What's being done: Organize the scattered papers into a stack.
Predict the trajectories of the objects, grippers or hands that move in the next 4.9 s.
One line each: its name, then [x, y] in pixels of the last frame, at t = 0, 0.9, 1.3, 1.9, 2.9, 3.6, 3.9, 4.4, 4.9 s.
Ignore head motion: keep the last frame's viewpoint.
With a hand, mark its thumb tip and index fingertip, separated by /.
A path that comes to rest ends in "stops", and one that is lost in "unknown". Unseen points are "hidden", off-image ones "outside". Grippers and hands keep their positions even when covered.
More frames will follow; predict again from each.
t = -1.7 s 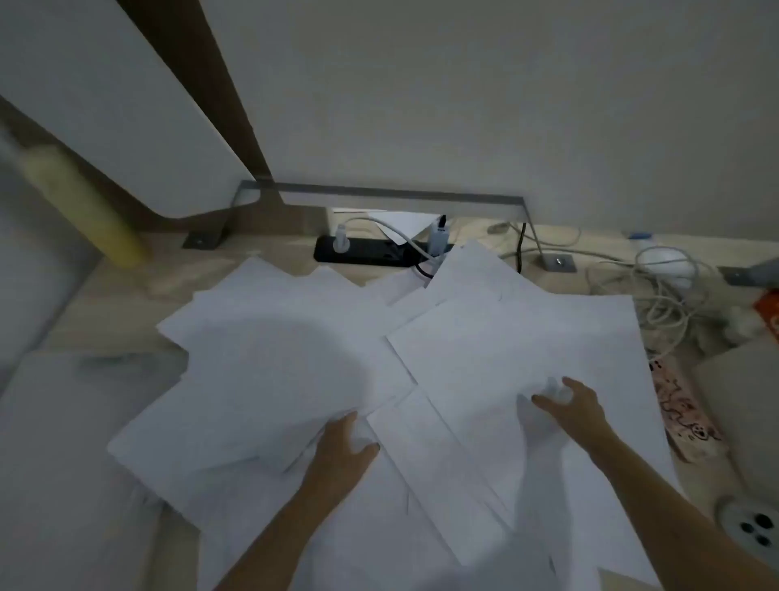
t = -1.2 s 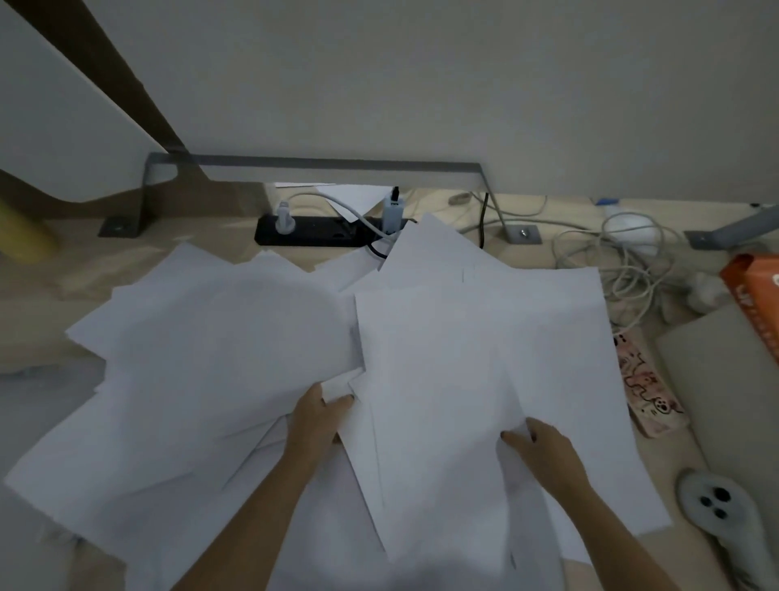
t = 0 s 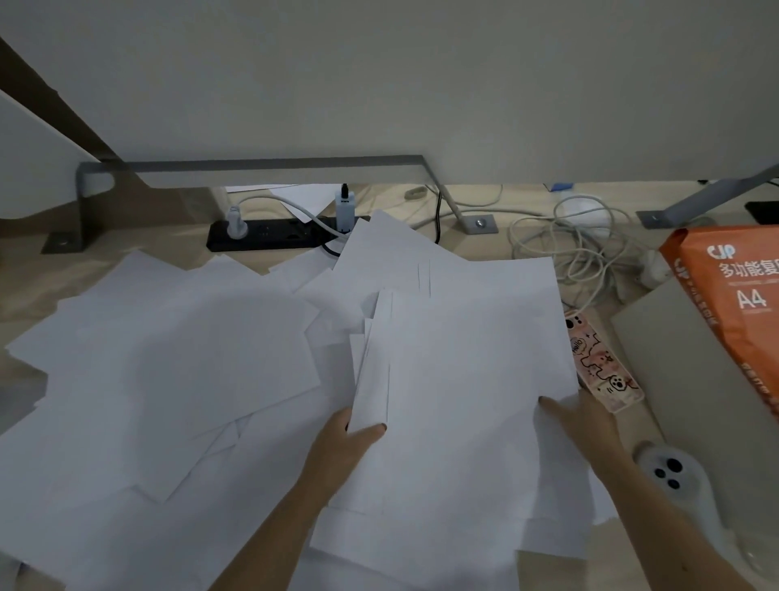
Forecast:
bunch of white paper sheets: [444, 414] [401, 427] [379, 436] [359, 453] [371, 438] [372, 440] [383, 442] [343, 449] [354, 417]
single white paper sheet: [529, 414] [519, 400] [633, 255] [490, 218] [447, 424] hidden hidden hidden hidden
left hand: [388, 425]/[381, 415] [301, 446]/[285, 420] [301, 450]/[279, 429] [295, 437]/[292, 435] [301, 419]/[291, 412] [324, 424]/[314, 406] [335, 429]/[336, 418] [275, 461]/[287, 461] [267, 454]/[285, 439]
right hand: [541, 398]/[564, 397] [596, 368]/[590, 356] [735, 292]/[732, 262] [576, 267]/[568, 246] [509, 446]/[511, 420] [442, 415]/[454, 385] [477, 390]/[493, 368] [441, 410]/[430, 403] [471, 376]/[460, 383]

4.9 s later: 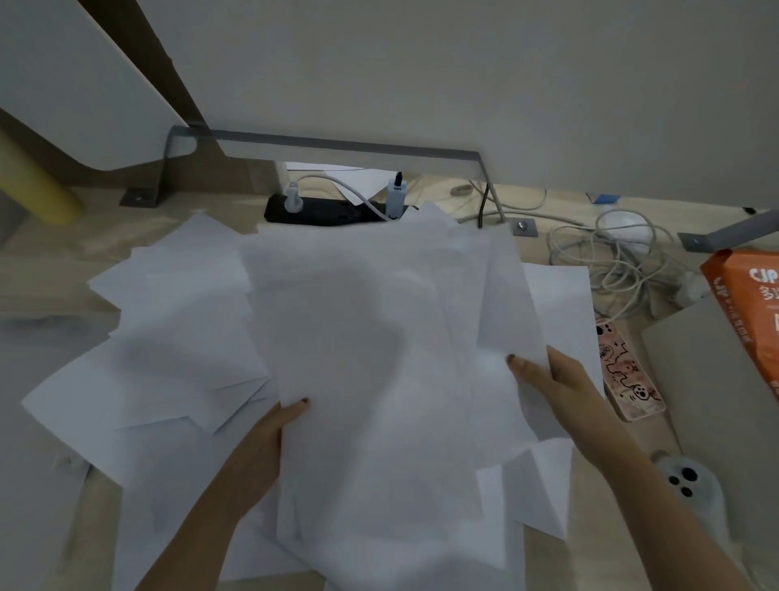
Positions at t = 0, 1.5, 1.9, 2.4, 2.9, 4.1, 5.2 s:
bunch of white paper sheets: [389, 384] [383, 383] [378, 409] [378, 382] [385, 288] [428, 359] [527, 439]
left hand: [310, 404]/[327, 394] [347, 411]/[338, 396] [326, 403]/[329, 401] [341, 391]/[340, 371] [330, 340]/[331, 312] [360, 369]/[368, 354] [339, 396]/[349, 386]
right hand: [510, 354]/[498, 360] [445, 449]/[451, 455] [452, 386]/[477, 367] [436, 374]/[450, 358] [477, 313]/[452, 272] [477, 367]/[475, 362] [470, 382]/[471, 363]

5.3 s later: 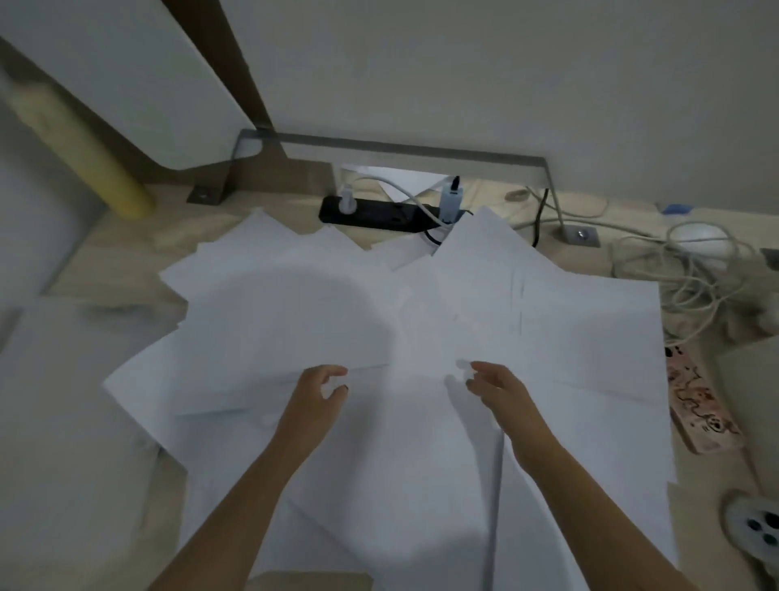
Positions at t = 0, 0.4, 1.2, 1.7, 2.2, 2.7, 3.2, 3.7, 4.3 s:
bunch of white paper sheets: [280, 323] [280, 323] [291, 333] [254, 339] [213, 386] [255, 357] [211, 398] [252, 388] [246, 393]
left hand: [344, 384]/[349, 370] [221, 329]/[194, 300] [195, 265]/[159, 258] [210, 317]/[215, 305] [162, 360]/[169, 355] [141, 341]/[158, 344] [113, 358]/[127, 384] [138, 386]/[129, 375] [104, 365]/[115, 362]
right hand: [468, 381]/[466, 364] [365, 351]/[361, 351] [363, 342]/[364, 341] [304, 342]/[306, 332] [262, 392]/[277, 356] [330, 347]/[319, 328] [272, 368]/[300, 344] [322, 368]/[316, 351] [322, 369]/[316, 351]

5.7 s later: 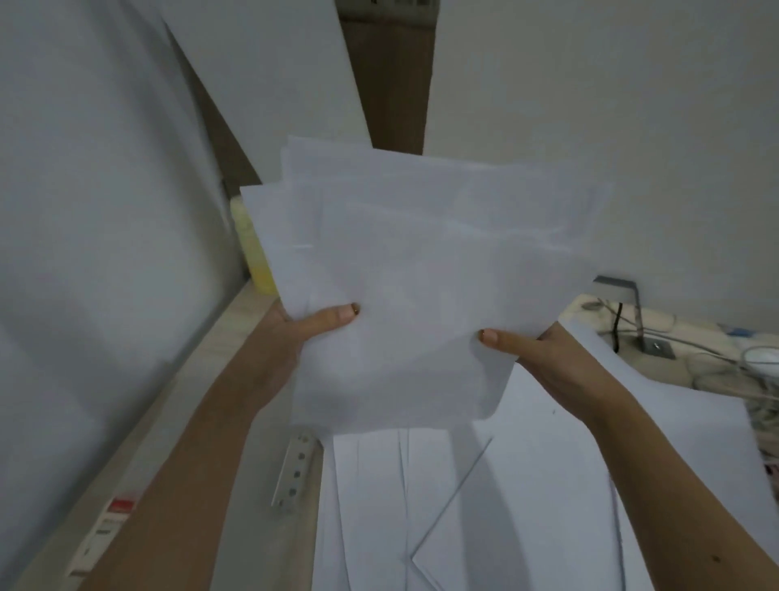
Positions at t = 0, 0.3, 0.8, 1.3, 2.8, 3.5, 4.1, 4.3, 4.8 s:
bunch of white paper sheets: [414, 299] [486, 358] [490, 428] [512, 440] outside [711, 583] stops
bunch of white paper sheets: [450, 512] [450, 512] [450, 512] [450, 512] [450, 512] [450, 512] [547, 463] [496, 476] [427, 477]
left hand: [364, 332]/[356, 278] [425, 365]/[421, 323] [426, 424]/[423, 402] [434, 449]/[433, 428] outside/[624, 542] [416, 504]/[382, 477] [380, 465]/[387, 478] [355, 477]/[332, 460] [359, 472]/[344, 462]
right hand: [484, 340]/[473, 297] [545, 386]/[535, 343] [543, 441]/[540, 413] [532, 462]/[534, 441] outside [547, 510]/[568, 482] [556, 469]/[554, 476] [524, 476]/[529, 470] [466, 494]/[459, 478]

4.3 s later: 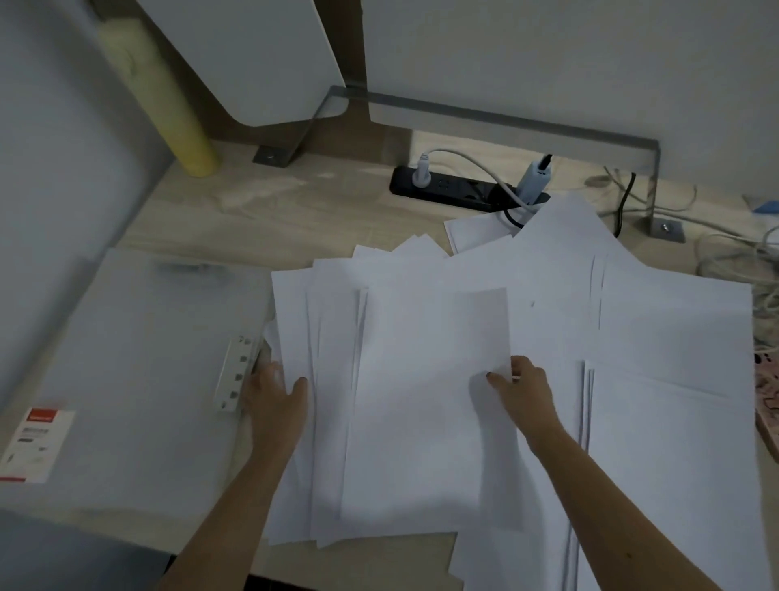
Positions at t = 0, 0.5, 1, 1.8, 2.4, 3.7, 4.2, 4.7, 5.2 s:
bunch of white paper sheets: [402, 408] [348, 412] [359, 371] [347, 403] [336, 314] [357, 303] [356, 303] [352, 272] [367, 315]
left hand: [304, 379]/[281, 362] [307, 374]/[295, 363] [283, 362]/[280, 347] [284, 388]/[285, 379] [238, 374]/[275, 324] [271, 334]/[300, 258] [284, 303]/[311, 254] [280, 275]/[277, 246] [295, 295]/[284, 304]
right hand: [489, 372]/[497, 365] [424, 392]/[418, 376] [453, 370]/[472, 352] [437, 373]/[433, 365] [434, 349]/[428, 326] [458, 331]/[450, 270] [466, 288]/[466, 228] [460, 282]/[456, 243] [450, 330]/[442, 306]

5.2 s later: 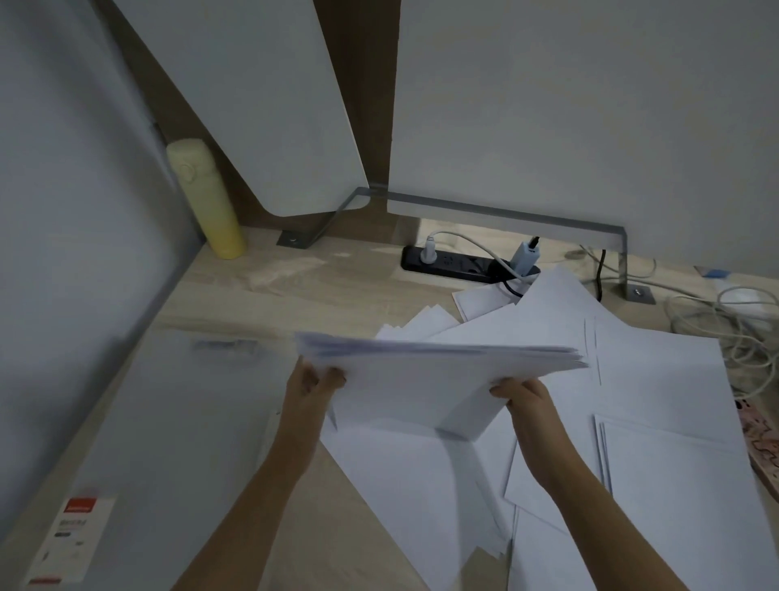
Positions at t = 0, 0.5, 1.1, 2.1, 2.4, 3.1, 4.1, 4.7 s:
bunch of white paper sheets: [420, 384] [426, 373] [597, 496] [694, 520] stops
bunch of white paper sheets: [420, 475] [420, 475] [420, 475] [420, 475] [420, 475] [456, 390] [462, 378] [396, 380]
left hand: [350, 368]/[345, 377] [364, 378]/[361, 363] [525, 432]/[526, 450] [570, 469]/[552, 438] [384, 462]/[337, 454] [427, 419]/[413, 416] [396, 404]/[393, 404] [317, 389]/[318, 372]
right hand: [490, 393]/[480, 372] [476, 393]/[468, 373] [659, 493]/[646, 495] [687, 504]/[685, 472] [545, 451]/[539, 417] [476, 427]/[474, 395] [434, 422]/[430, 434] [449, 414]/[457, 390]

